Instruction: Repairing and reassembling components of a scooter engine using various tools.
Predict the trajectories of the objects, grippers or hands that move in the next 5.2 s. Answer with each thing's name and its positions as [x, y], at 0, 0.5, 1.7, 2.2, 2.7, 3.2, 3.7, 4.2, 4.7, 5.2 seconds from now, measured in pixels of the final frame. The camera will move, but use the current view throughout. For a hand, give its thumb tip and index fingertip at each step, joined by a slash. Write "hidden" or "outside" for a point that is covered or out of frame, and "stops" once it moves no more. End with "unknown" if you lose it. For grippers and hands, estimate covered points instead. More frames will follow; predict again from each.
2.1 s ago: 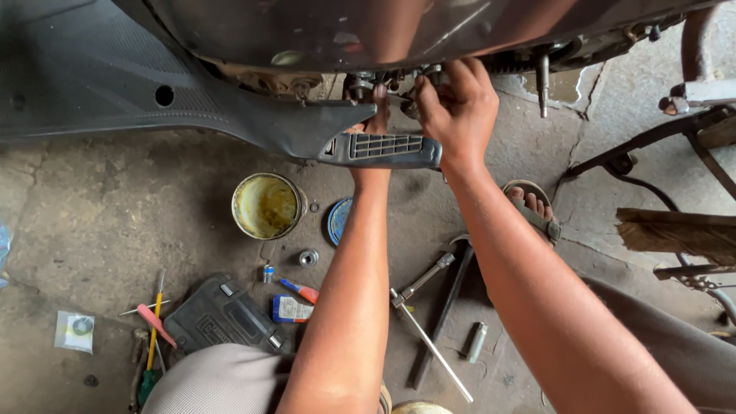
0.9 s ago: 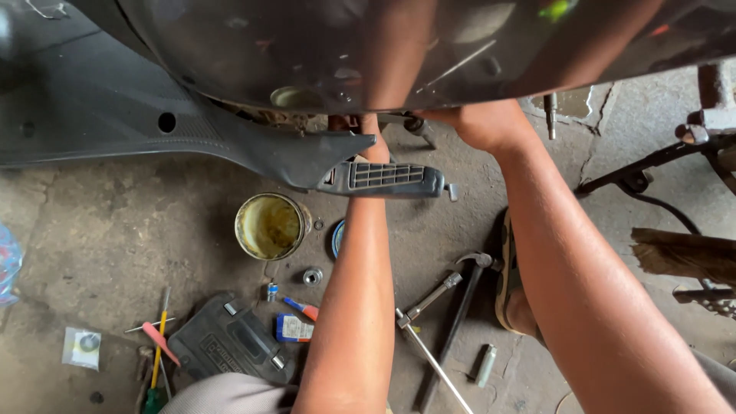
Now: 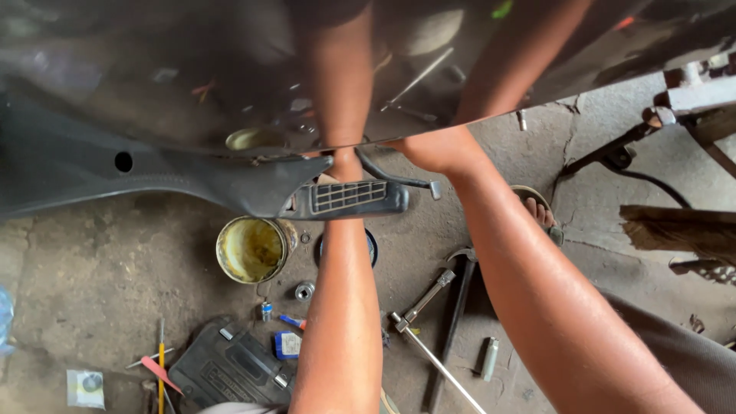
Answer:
metal pulley holder tool: hidden hidden hidden hidden hidden hidden [373, 112] [374, 95] [374, 79] [375, 62]
dark crumpled rag: [385, 337] [385, 337] [385, 337] [385, 337] [385, 337] [385, 337] [385, 337] [386, 315] [410, 358] [446, 379]
left hand: [325, 162]/[321, 148] [332, 167]/[332, 155] [352, 104]/[362, 106] [341, 125]/[351, 127] [330, 116]/[346, 119] [322, 103]/[343, 104] [331, 143]/[347, 136] [396, 295]/[385, 299] [397, 287]/[408, 293] [419, 303]/[407, 295]
right hand: [376, 130]/[376, 120] [399, 105]/[392, 90] [382, 116]/[378, 125] [399, 84]/[370, 103] [387, 76]/[383, 108] [383, 93]/[376, 108] [397, 134]/[386, 145] [441, 293]/[454, 279] [405, 306]/[407, 286] [426, 298]/[430, 280]

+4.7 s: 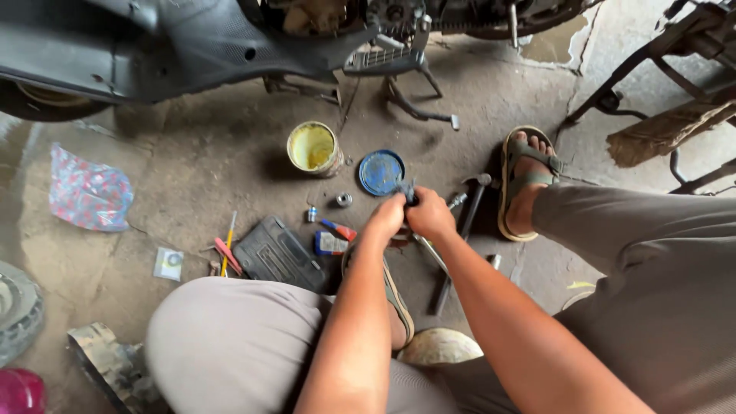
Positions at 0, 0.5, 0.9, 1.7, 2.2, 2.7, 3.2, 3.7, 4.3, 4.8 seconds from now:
metal pulley holder tool: [392, 51] [392, 41] [392, 41] [415, 84] [406, 78] [424, 68] [416, 78] [429, 102] [405, 132] [401, 136]
dark crumpled rag: [408, 194] [430, 201] [440, 257] [440, 293] stops
left hand: [403, 196]/[412, 209] [418, 197]/[410, 203] [426, 186]/[420, 196] [416, 166]/[403, 158] [432, 200]/[414, 165] [427, 201]/[409, 170] [423, 203]/[407, 175] [409, 154]/[387, 164] [401, 12]/outside [409, 27]/[368, 15]
right hand: [408, 208]/[411, 198] [424, 204]/[428, 198] [446, 254]/[444, 248] [401, 86]/[410, 83] [389, 78]/[402, 86] [401, 78]/[430, 73] [397, 85]/[414, 89] [413, 120]/[425, 118] [420, 111]/[399, 136] [409, 117]/[392, 146]

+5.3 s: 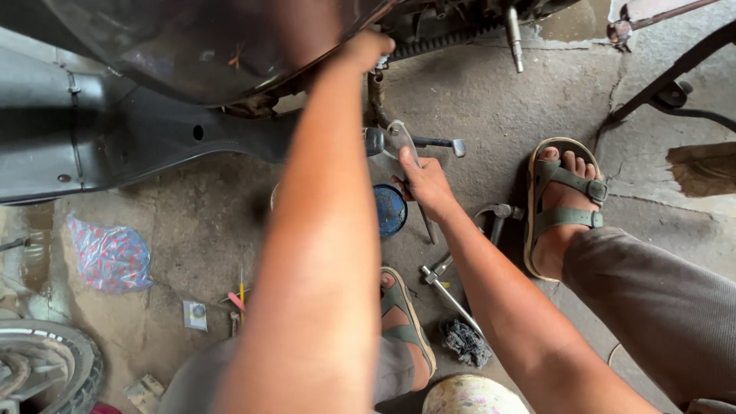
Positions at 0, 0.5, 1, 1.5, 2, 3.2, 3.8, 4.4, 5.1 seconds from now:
metal pulley holder tool: [405, 159] [402, 155] [404, 147] [409, 128] [407, 125] [396, 124] [401, 117] [405, 119] [384, 138]
left hand: [392, 45]/[373, 20] [375, 30]/[355, 10] [398, 28]/[378, 14] [408, 45]/[360, 20] [395, 46]/[345, 9] [407, 241]/[391, 232] [366, 137]/[371, 137] [364, 126]/[366, 125] [365, 134]/[365, 132]
right hand: [405, 149]/[397, 181] [402, 143]/[393, 173] [396, 145]/[390, 163] [391, 134]/[392, 141] [393, 119]/[390, 135] [377, 110]/[377, 111] [379, 110]/[377, 123] [384, 107]/[382, 118] [393, 116]/[384, 124]

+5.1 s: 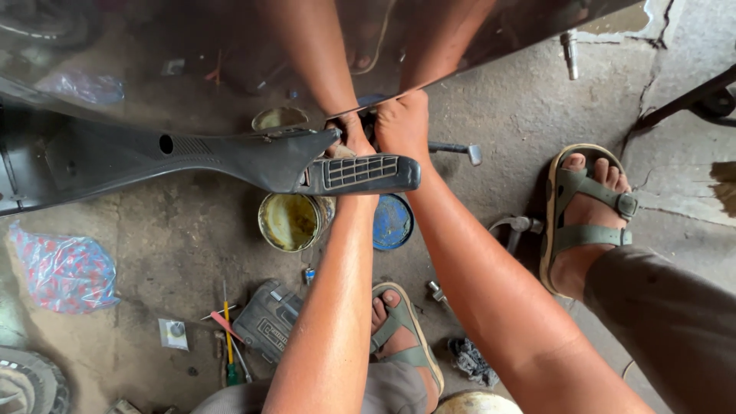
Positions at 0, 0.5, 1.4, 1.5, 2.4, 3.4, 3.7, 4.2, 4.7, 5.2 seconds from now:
chrome sliding T-handle socket wrench: [439, 296] [439, 296] [453, 277] [452, 285] outside [272, 360] [290, 326] [295, 288] [286, 255] [325, 203]
metal pulley holder tool: [368, 115] [371, 116] hidden hidden [343, 99] stops
left hand: [345, 108]/[346, 106] [343, 104]/[347, 114] [379, 114]/[380, 120] [379, 139]/[373, 143] [366, 230]/[352, 213] [284, 268]/[229, 252] [294, 244]/[263, 217] [278, 224]/[277, 208] [287, 205]/[293, 195] [338, 172]/[332, 164]
right hand: [377, 86]/[368, 96] [375, 79]/[369, 89] [453, 276]/[468, 255] [460, 275]/[460, 254] [458, 190]/[443, 192] [420, 125]/[406, 140] [395, 143]/[381, 161] [385, 160]/[391, 177] [376, 163]/[386, 173] [386, 155]/[383, 145]

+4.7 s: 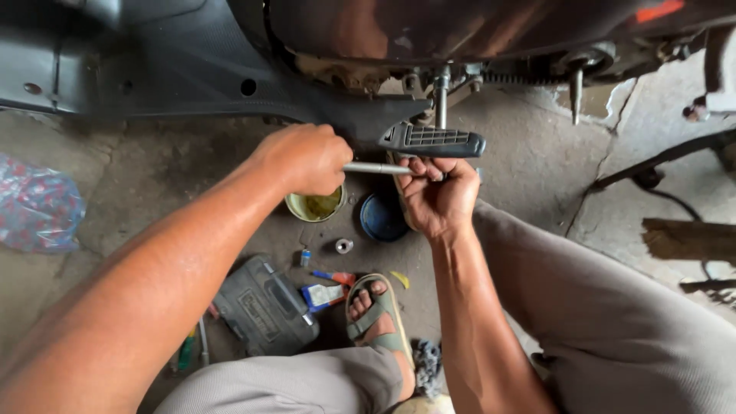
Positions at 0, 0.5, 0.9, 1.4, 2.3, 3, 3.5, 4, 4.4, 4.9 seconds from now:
chrome sliding T-handle socket wrench: [423, 170] [425, 168] [439, 161] [442, 167] [443, 166] [451, 155] [421, 158] [421, 162] [443, 178] [439, 136]
left hand: [333, 179]/[335, 175] [367, 172]/[359, 167] [383, 164]/[367, 171] [401, 167]/[395, 163] [446, 164]/[436, 172] [461, 163]/[455, 147] [441, 170]/[425, 189] [401, 146]/[419, 162] [384, 167]/[414, 165] [452, 161]/[461, 145]
right hand: [437, 157]/[442, 166] [436, 158]/[438, 149] [445, 143]/[428, 139] [534, 140]/[511, 146] [502, 118]/[492, 74] [490, 165]/[474, 180] [439, 166]/[412, 165] [439, 169]/[439, 174] [536, 165]/[539, 173] [437, 147]/[466, 120]

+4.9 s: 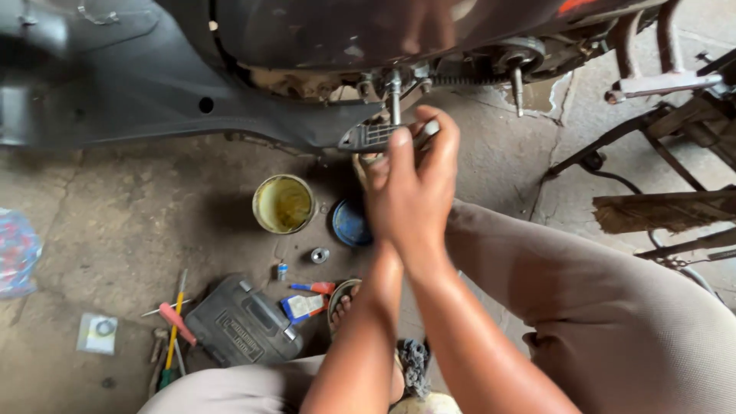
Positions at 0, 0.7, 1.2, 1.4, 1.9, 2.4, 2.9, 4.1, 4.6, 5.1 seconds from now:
chrome sliding T-handle socket wrench: [400, 132] [410, 144] [384, 158] [394, 153] [397, 153] [394, 169] [386, 160] [382, 161] [400, 165] [399, 156]
left hand: [414, 155]/[419, 142] [408, 136]/[410, 145] [395, 140]/[394, 148] [389, 145]/[388, 137] [394, 152]/[378, 149] [416, 144]/[413, 144] [385, 160]/[349, 162] [385, 147]/[400, 142] [351, 185]/[314, 177] [397, 160]/[399, 167]
right hand: [400, 136]/[421, 113] [403, 160]/[392, 161] [452, 141]/[448, 148] [480, 116]/[479, 122] [463, 102]/[454, 118] [291, 218]/[294, 194] [500, 135]/[483, 145] [434, 139]/[444, 131] [513, 140]/[489, 143] [415, 131]/[409, 155]

